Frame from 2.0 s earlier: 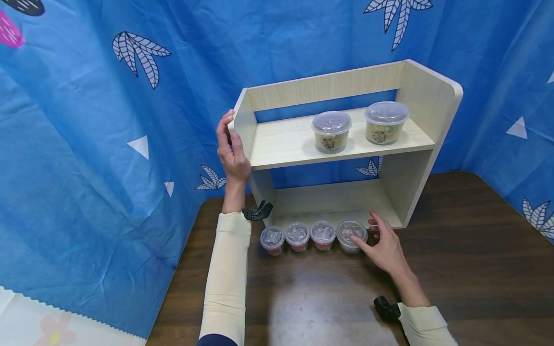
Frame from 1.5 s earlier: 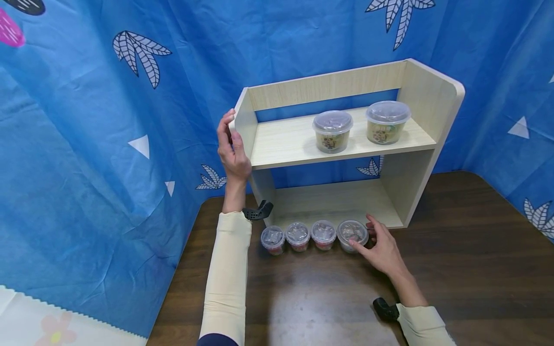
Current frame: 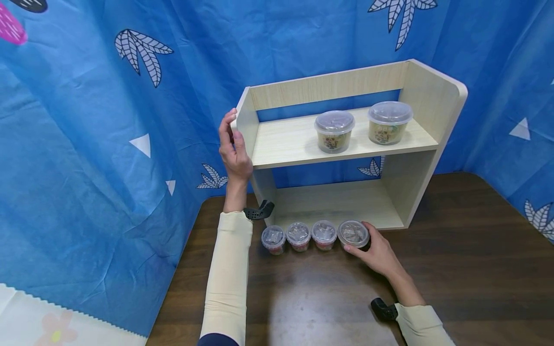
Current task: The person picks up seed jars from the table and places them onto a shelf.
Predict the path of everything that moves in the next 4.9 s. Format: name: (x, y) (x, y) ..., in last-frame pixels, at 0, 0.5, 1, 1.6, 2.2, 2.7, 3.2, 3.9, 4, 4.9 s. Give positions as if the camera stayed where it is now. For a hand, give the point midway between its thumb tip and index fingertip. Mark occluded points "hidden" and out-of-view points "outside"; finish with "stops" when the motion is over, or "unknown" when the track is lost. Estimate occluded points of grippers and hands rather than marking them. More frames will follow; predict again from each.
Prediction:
large clear lidded jar with yellow label: (353, 236) (353, 236) (353, 236) (357, 234) (360, 229) (362, 225) (361, 220) (359, 213) (359, 212) (356, 203)
right hand: (356, 235) (356, 235) (357, 235) (360, 233) (362, 229) (363, 224) (364, 220) (362, 212) (362, 211) (359, 201)

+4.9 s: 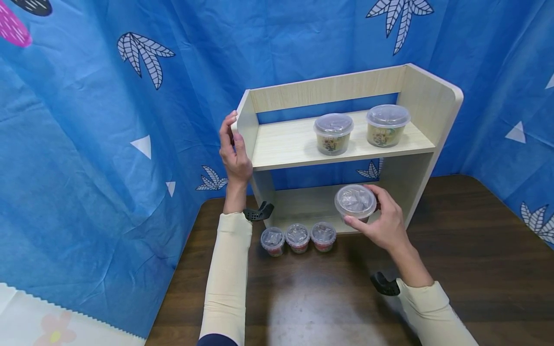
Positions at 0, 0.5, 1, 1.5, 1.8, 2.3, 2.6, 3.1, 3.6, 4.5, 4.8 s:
large clear lidded jar with yellow label: (355, 204) (351, 199) (343, 193) (332, 189) (329, 186) (325, 183) (324, 180) (321, 175) (318, 169) (312, 159) (310, 157)
right hand: (358, 202) (354, 197) (346, 192) (334, 187) (330, 185) (326, 181) (325, 177) (321, 171) (318, 165) (312, 155) (311, 153)

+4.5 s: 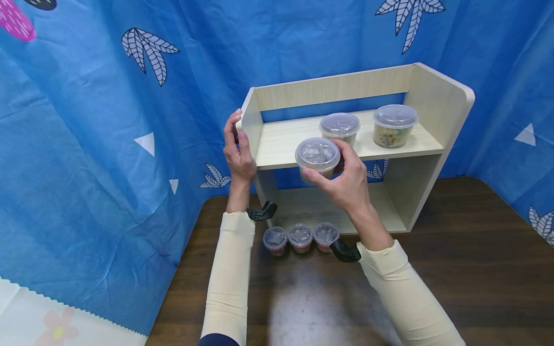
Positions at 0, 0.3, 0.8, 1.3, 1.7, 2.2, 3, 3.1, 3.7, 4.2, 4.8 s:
large clear lidded jar with yellow label: (318, 160) (316, 157) (311, 155) (304, 154) (300, 152) (296, 150) (291, 147) (292, 146) (289, 144) (286, 141) (284, 139)
right hand: (318, 156) (316, 154) (311, 151) (304, 148) (300, 147) (296, 145) (292, 141) (292, 140) (290, 138) (287, 136) (284, 135)

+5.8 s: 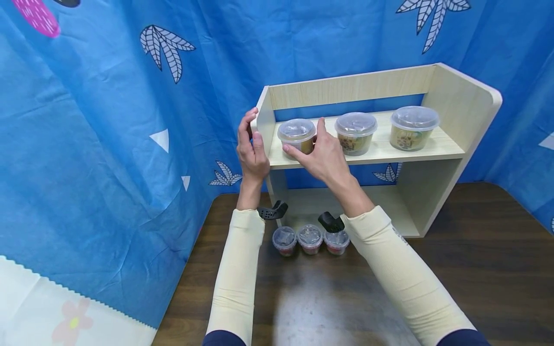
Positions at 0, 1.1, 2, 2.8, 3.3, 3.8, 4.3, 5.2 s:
right hand: (304, 131) (323, 153) (352, 177) (359, 201) (357, 209) (354, 215) (350, 225) (342, 235)

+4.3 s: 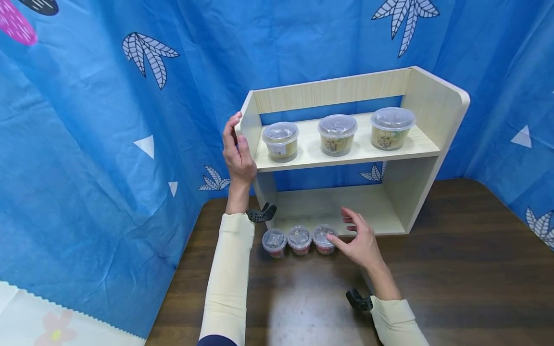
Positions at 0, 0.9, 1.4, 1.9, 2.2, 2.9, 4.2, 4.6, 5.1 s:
small clear lidded jar with red label: (325, 239) (325, 239) (325, 239) (325, 238) (325, 238) (325, 237) (331, 233) (338, 229) (346, 226)
right hand: (336, 224) (329, 234) (327, 236) (326, 238) (326, 238) (326, 239) (331, 235) (338, 230) (347, 227)

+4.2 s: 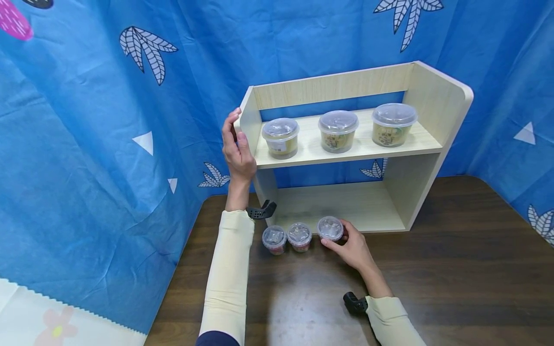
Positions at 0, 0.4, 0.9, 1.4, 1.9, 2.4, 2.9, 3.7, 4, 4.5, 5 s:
small clear lidded jar with red label: (331, 231) (338, 226) (346, 223) (352, 219) (357, 216) stops
right hand: (331, 232) (338, 228) (347, 225) (354, 222) (358, 219) (361, 216) (361, 215) (360, 215) (363, 215) (371, 211) (362, 212)

